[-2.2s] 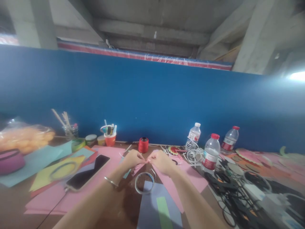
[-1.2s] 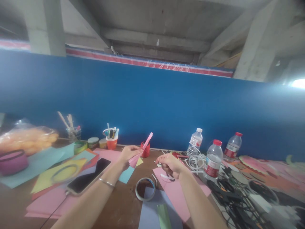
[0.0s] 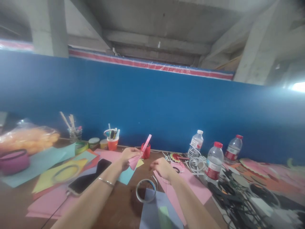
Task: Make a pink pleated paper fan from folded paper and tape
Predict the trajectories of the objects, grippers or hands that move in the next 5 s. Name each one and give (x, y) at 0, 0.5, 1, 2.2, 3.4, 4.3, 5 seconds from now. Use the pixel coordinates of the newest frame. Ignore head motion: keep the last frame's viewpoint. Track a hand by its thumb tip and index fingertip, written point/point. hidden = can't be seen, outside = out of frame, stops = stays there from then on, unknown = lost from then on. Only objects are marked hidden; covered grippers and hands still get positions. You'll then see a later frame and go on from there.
pink pleated paper fan: (142, 152) (149, 185) (147, 179) (147, 187) (143, 150) (155, 161) (156, 167)
left hand: (143, 153)/(142, 155) (148, 186)/(147, 183) (142, 180)/(144, 175) (144, 187)/(144, 186) (144, 150)/(144, 151) (151, 157)/(152, 157) (151, 159)/(154, 160)
right hand: (152, 166)/(150, 171) (154, 175)/(156, 178) (154, 167)/(151, 173) (151, 175)/(151, 181) (161, 154)/(160, 149) (153, 156)/(153, 158) (152, 154)/(151, 158)

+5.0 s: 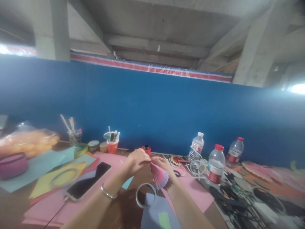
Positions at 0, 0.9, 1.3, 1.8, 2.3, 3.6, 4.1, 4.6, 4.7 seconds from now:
pink pleated paper fan: (156, 170) (150, 189) (150, 191) (147, 193) (146, 193) (148, 192) stops
left hand: (151, 162)/(154, 164) (145, 184)/(151, 185) (146, 184)/(150, 183) (145, 183)/(147, 181) (145, 182)/(146, 179) (142, 177)/(146, 176) (145, 179)/(148, 180) (146, 181)/(148, 183) (146, 181)/(148, 183)
right hand: (153, 158)/(151, 161) (151, 180)/(149, 181) (150, 180)/(150, 183) (149, 182)/(147, 183) (149, 181)/(147, 181) (149, 180)/(150, 178) stops

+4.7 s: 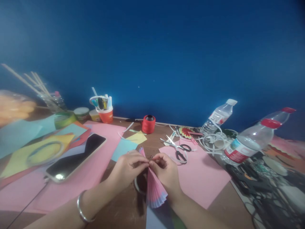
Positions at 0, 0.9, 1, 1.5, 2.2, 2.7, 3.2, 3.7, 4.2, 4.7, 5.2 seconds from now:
pink pleated paper fan: (152, 178) (146, 175) (146, 174) (146, 175) (147, 175) (146, 175) (146, 175) (146, 175) (147, 174) (148, 174) (148, 172)
left hand: (147, 163)/(149, 166) (141, 166)/(143, 168) (141, 166)/(143, 169) (143, 165)/(144, 167) (143, 165)/(145, 167) (143, 165)/(144, 168) (143, 165)/(145, 168) (143, 164)/(145, 167) (141, 165)/(143, 167) (141, 164)/(143, 169) (141, 162)/(143, 167)
right hand: (151, 162)/(153, 161) (151, 166)/(145, 165) (150, 166)/(145, 165) (151, 161)/(148, 169) (153, 165)/(152, 168) (153, 167)/(153, 171) (152, 165)/(152, 170) (150, 165)/(149, 167) (155, 166)/(156, 171) (156, 169)/(157, 172) (155, 161)/(154, 166)

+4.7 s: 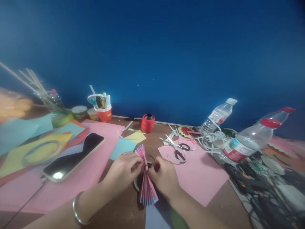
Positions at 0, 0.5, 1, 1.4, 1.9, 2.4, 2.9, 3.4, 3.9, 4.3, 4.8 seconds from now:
pink pleated paper fan: (146, 174) (146, 171) (145, 173) (145, 173) (145, 171) (146, 173) (147, 173) (149, 173) (150, 171) (151, 172) (154, 167)
left hand: (140, 164)/(141, 168) (140, 161)/(141, 167) (144, 162)/(147, 164) (144, 163)/(145, 167) (144, 162)/(144, 166) (144, 166)/(144, 170) (143, 165)/(145, 168) (142, 165)/(143, 170) (142, 165)/(142, 169) (144, 167)/(146, 173) (143, 164)/(144, 168)
right hand: (155, 169)/(156, 172) (154, 160)/(153, 165) (151, 162)/(148, 164) (154, 161)/(151, 158) (154, 167)/(152, 170) (149, 163)/(146, 164) (152, 159)/(149, 161) (151, 160)/(149, 161) (152, 159)/(149, 161) (153, 157)/(151, 160) (155, 155)/(154, 157)

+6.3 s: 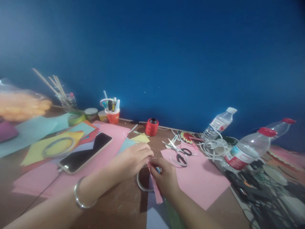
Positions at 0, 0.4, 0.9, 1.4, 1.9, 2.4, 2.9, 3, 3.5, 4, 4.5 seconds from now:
left hand: (149, 158)/(152, 162) (146, 154)/(148, 158) (149, 158)/(153, 160) (144, 154)/(144, 159) (148, 158)/(144, 165) (148, 160)/(146, 165) (148, 159)/(149, 162) (147, 159)/(149, 162) (147, 160)/(148, 162) (150, 161)/(150, 166) (149, 162)/(148, 166)

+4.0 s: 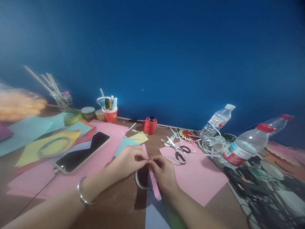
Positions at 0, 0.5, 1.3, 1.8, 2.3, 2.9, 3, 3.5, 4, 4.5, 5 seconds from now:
pink pleated paper fan: (151, 172) (151, 172) (150, 173) (150, 172) (151, 172) (151, 171) (152, 171) (151, 171) (150, 167) (150, 165) (150, 163)
left hand: (148, 160)/(149, 164) (147, 161)/(146, 164) (144, 159)/(142, 165) (144, 159)/(142, 163) (144, 161)/(144, 165) (144, 160)/(145, 164) (145, 160)/(146, 165) (144, 163)/(146, 167) (144, 163)/(145, 168) (144, 158)/(144, 162) (143, 156)/(144, 160)
right hand: (151, 162)/(148, 164) (151, 161)/(148, 164) (150, 161)/(149, 164) (150, 159)/(153, 156) (150, 160)/(151, 158) (151, 160)/(152, 158) (151, 160)/(152, 158) (154, 160)/(154, 159) (157, 161)/(157, 157) (157, 157)/(159, 156) (158, 156)/(158, 155)

